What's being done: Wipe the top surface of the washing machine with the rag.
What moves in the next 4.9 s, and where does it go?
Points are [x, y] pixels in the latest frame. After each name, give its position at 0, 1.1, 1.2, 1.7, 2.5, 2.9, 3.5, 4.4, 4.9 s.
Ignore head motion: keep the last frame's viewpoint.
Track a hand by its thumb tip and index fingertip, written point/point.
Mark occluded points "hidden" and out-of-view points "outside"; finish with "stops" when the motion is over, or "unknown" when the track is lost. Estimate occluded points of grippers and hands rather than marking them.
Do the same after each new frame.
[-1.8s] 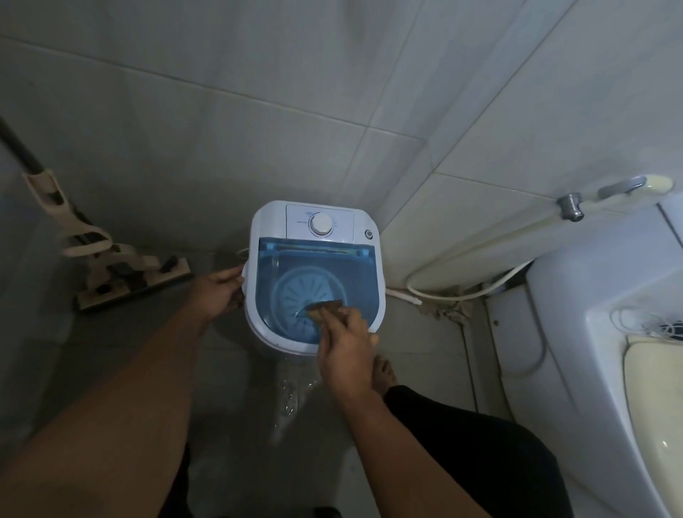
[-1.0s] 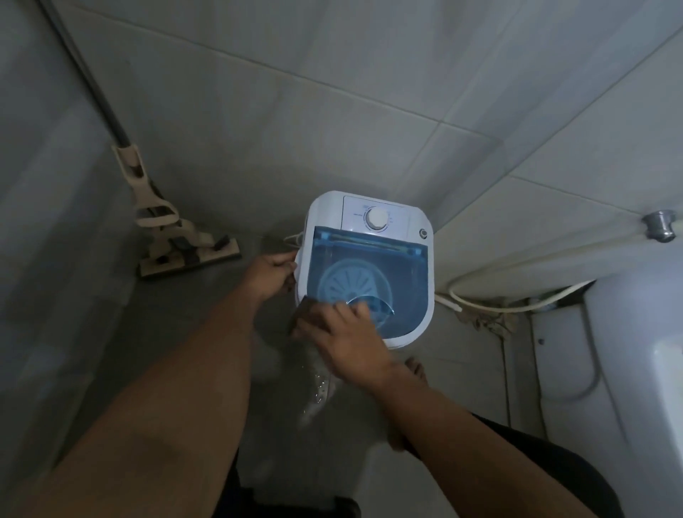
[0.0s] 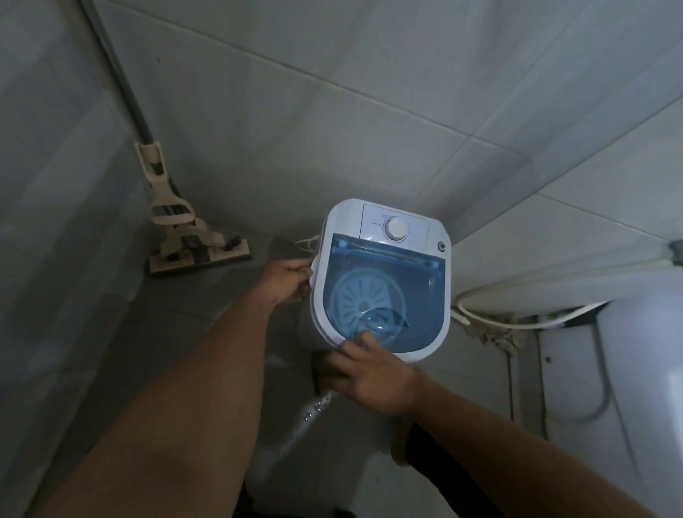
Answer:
brown rag: [321, 371] [413, 333] [366, 344] [448, 297] [393, 308] [397, 303] [384, 297] [358, 318] [329, 319]
right hand: [336, 373]/[324, 375] [406, 356]/[401, 334] [359, 372]/[354, 347] [443, 310]/[441, 293] [401, 336]/[386, 319] [401, 330]/[391, 312] [386, 315]/[378, 297] [354, 340]/[348, 321] [332, 340]/[319, 324]

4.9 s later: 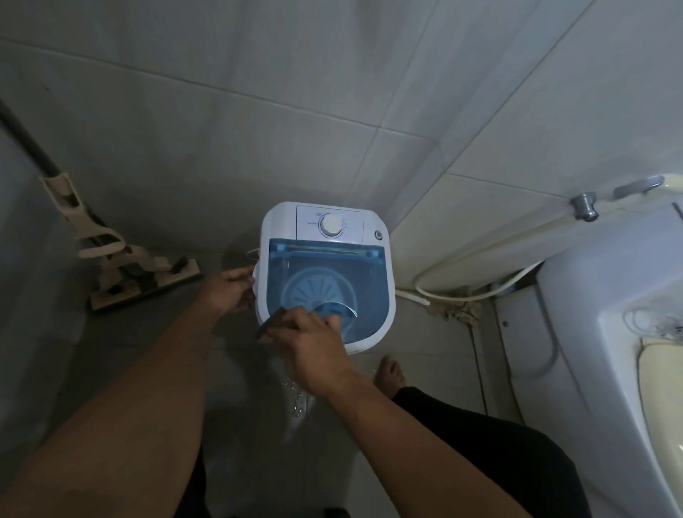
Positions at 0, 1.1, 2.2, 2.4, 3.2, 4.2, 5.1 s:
brown rag: [273, 323] [351, 247] [275, 205] [262, 243] [273, 250] [277, 381] [351, 280]
right hand: [279, 343]/[265, 329] [346, 262]/[341, 248] [288, 226]/[274, 214] [278, 261]/[263, 252] [282, 265]/[271, 255] [290, 380]/[277, 383] [352, 296]/[347, 280]

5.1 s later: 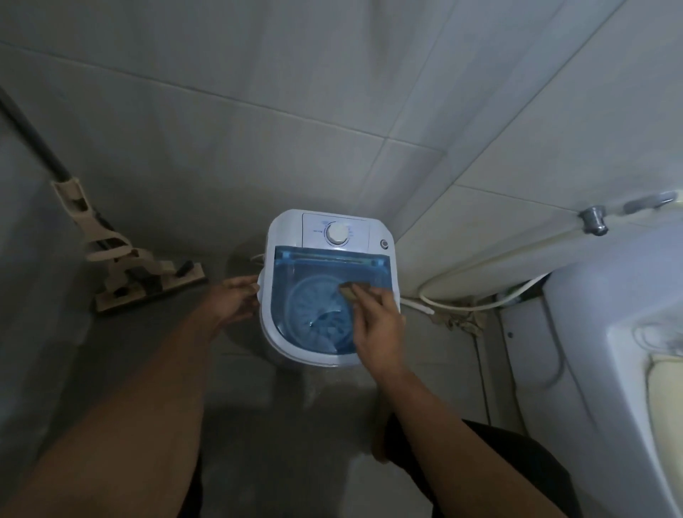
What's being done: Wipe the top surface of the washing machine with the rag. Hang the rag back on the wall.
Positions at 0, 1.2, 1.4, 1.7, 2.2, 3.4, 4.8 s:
brown rag: [356, 290] [317, 316] [343, 286] [288, 321] [378, 261] [307, 370] hidden
left hand: [260, 288]/[263, 282] [259, 288]/[263, 282] [259, 288]/[264, 280] [259, 289]/[263, 281] [260, 289]/[264, 281] [283, 357]/[279, 312] unknown
right hand: [357, 306]/[352, 290] [319, 320]/[305, 318] [339, 290]/[335, 281] [299, 340]/[283, 328] [375, 269]/[370, 259] [319, 330]/[312, 284] unknown

